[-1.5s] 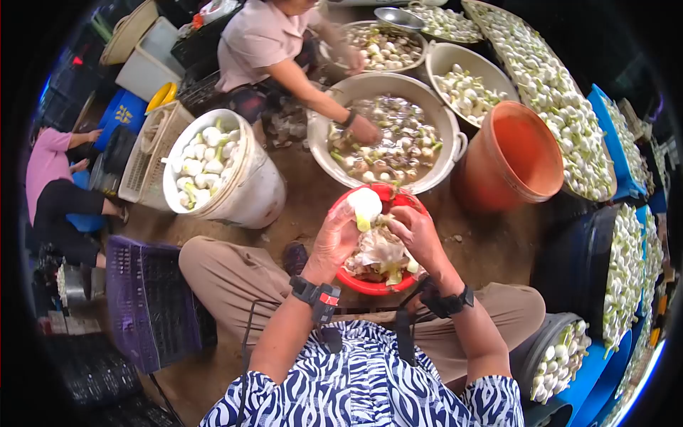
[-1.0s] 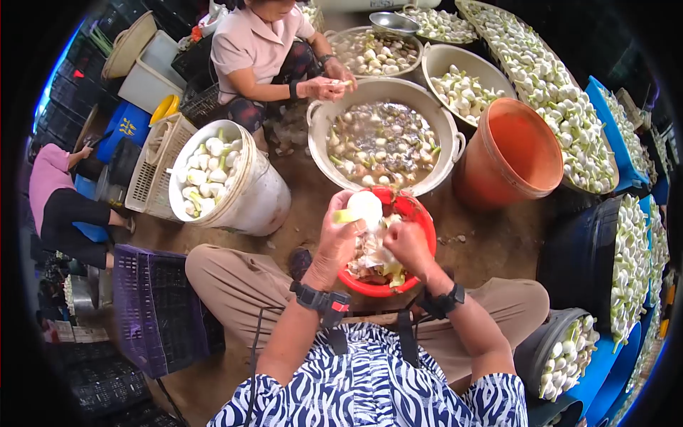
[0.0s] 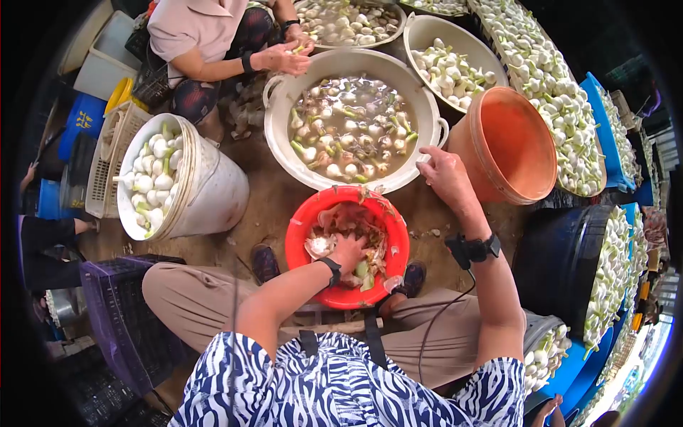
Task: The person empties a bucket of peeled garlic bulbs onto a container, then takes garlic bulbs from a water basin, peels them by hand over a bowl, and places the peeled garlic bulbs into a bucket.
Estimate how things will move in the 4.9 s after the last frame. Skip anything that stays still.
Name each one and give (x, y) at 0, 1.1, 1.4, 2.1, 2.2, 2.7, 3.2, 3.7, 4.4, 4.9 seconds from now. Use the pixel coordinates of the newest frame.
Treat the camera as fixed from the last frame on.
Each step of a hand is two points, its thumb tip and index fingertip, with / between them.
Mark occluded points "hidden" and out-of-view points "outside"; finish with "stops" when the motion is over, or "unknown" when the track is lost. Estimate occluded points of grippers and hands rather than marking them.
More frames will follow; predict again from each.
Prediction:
garlic bulb: hidden (360, 148) (361, 171) (350, 222) (348, 228) (351, 234) (349, 236) (342, 227) (344, 241) (348, 235)
left hand: (357, 255)/(370, 247) (333, 144)/(334, 144) (347, 160)/(354, 167) (344, 242)/(347, 214) (346, 251)/(351, 222) (358, 251)/(356, 229) (353, 254)/(356, 228) (339, 241)/(351, 223) (343, 274)/(344, 233) (348, 255)/(343, 224)
right hand: (421, 162)/(424, 150) (367, 146)/(366, 143) (355, 182)/(360, 178) (363, 240)/(362, 242) (362, 246)/(360, 245) (369, 253)/(370, 253) (365, 247)/(364, 245) (385, 233)/(385, 225) (367, 251)/(366, 255) (355, 266)/(360, 242)

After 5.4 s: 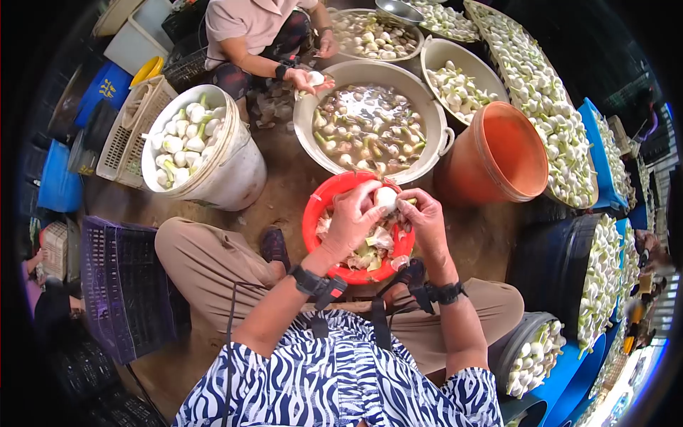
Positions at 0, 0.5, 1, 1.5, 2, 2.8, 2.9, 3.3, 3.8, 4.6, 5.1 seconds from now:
garlic bulb: (385, 199) (517, 139) hidden hidden hidden hidden hidden hidden hidden hidden hidden
garlic bulb: hidden hidden hidden hidden hidden (363, 195) (365, 200) (356, 213) (345, 195) (351, 193) (343, 186)
left hand: (383, 205)/(377, 182) (357, 230)/(358, 231) (360, 196)/(356, 193) (350, 142)/(353, 141) (342, 138)/(345, 138) (354, 179)/(362, 187) (351, 186)/(360, 185) (356, 213)/(365, 197) (333, 192)/(348, 176) (341, 198)/(348, 174) (334, 197)/(345, 171)
right hand: (402, 198)/(399, 197) (516, 150)/(521, 134) (391, 148)/(389, 148) (390, 142)/(391, 144) (382, 145)/(383, 144) (375, 192)/(376, 194) (377, 193)/(375, 196) (372, 205)/(365, 209) (375, 218)/(380, 213) (377, 198)/(374, 198) (358, 214)/(362, 216)

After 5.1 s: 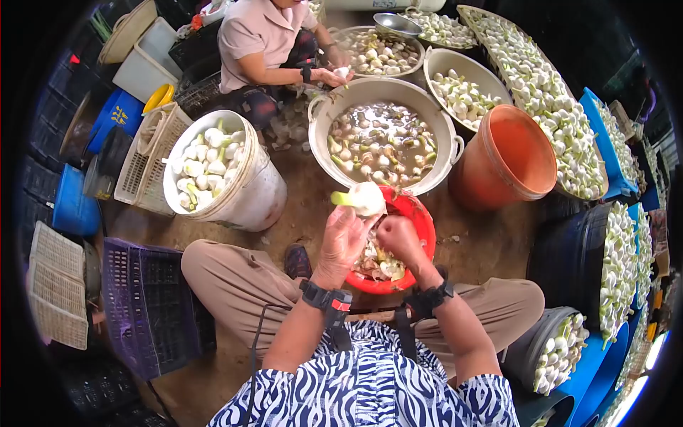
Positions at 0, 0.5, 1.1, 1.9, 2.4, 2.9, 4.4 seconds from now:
garlic bulb: (365, 199) (382, 212) (363, 206) (373, 209) (357, 208) (366, 209) hidden
left hand: (358, 210)/(366, 185) (382, 228)/(380, 189) (368, 216)/(359, 182) (381, 223)/(373, 184) (349, 203)/(363, 188) (357, 196)/(373, 191) (373, 139)/(377, 145)
right hand: (380, 226)/(383, 228) (399, 200)/(397, 202) (387, 213)/(387, 210) (396, 211)/(394, 205) (397, 223)/(398, 212) (378, 229)/(374, 225) (391, 147)/(390, 150)

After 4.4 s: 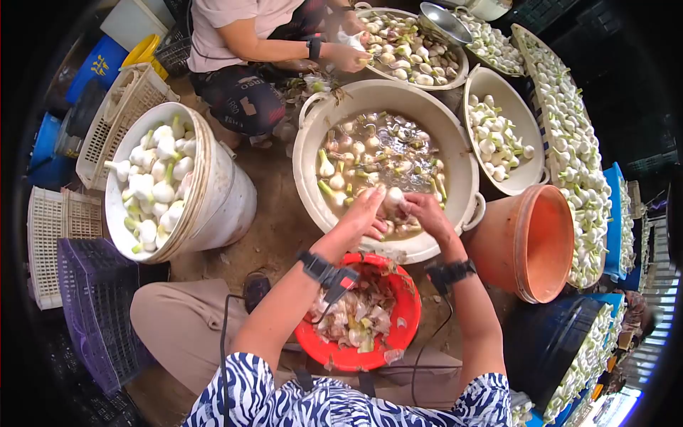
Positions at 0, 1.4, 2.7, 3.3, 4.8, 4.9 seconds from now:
garlic bulb: (394, 199) (366, 341) (358, 332) hidden hidden hidden
left hand: (380, 192)/(383, 197) (364, 339)/(377, 321) (358, 346)/(364, 308) (154, 225)/(186, 192) (336, 318)/(346, 311) (336, 315)/(342, 308)
right hand: (400, 201)/(398, 203) (404, 331)/(400, 324) (377, 330)/(377, 329) (399, 285)/(399, 285) (371, 288)/(369, 292) (367, 299)/(367, 297)

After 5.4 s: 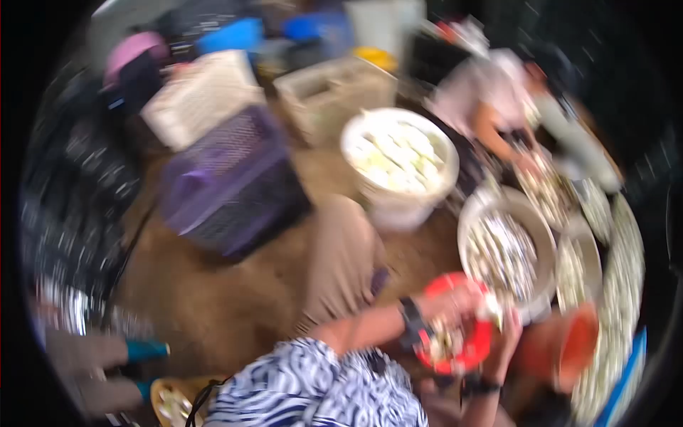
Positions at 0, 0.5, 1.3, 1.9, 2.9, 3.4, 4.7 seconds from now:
garlic bulb: (490, 307) (487, 325) (494, 314) (483, 314) (483, 310) (481, 306) (476, 258)
left hand: (482, 296)/(484, 304) (492, 314)/(494, 318) (496, 309)/(501, 303) (488, 299)/(492, 311) (488, 302)/(488, 303) (483, 287)/(489, 304) (471, 235)/(480, 248)
right hand: (498, 309)/(500, 299) (509, 315)/(507, 319) (504, 318)/(505, 321) (515, 324)/(511, 323) (489, 321)/(492, 319) (502, 317)/(504, 319) (484, 322)/(486, 328)

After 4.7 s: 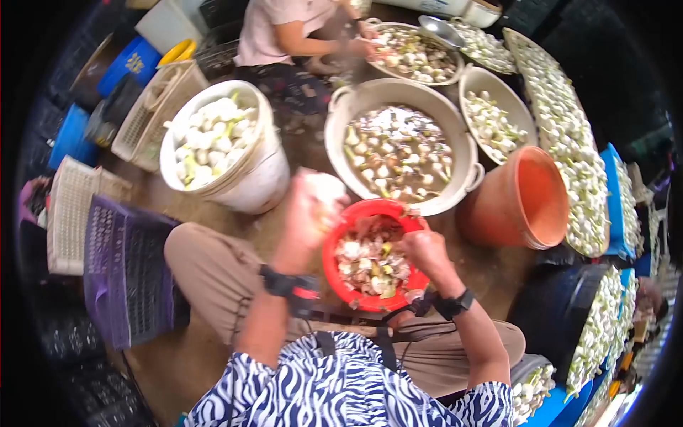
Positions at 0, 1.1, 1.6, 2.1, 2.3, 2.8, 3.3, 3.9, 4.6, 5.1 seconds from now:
garlic bulb: hidden (397, 174) (391, 221) (394, 241) (384, 236) (384, 234) (388, 233) (551, 194) hidden hidden
garlic bulb: hidden hidden hidden hidden hidden hidden hidden hidden (389, 171) (395, 218)
left hand: (303, 171)/(325, 176) (398, 161)/(400, 169) (391, 212)/(392, 212) (393, 232)/(403, 226) (380, 235)/(393, 225) (381, 234)/(383, 219) (385, 229)/(391, 226) (398, 244)/(398, 233) (376, 158)/(376, 159) (394, 206)/(396, 211)
right hand: (401, 240)/(409, 244) (402, 178)/(403, 178) (402, 224)/(407, 227) (408, 230)/(401, 226) (425, 226)/(419, 228) (399, 233)/(403, 237) (393, 234)/(399, 227) (544, 181)/(545, 178) (395, 174)/(394, 177) (400, 223)/(407, 225)

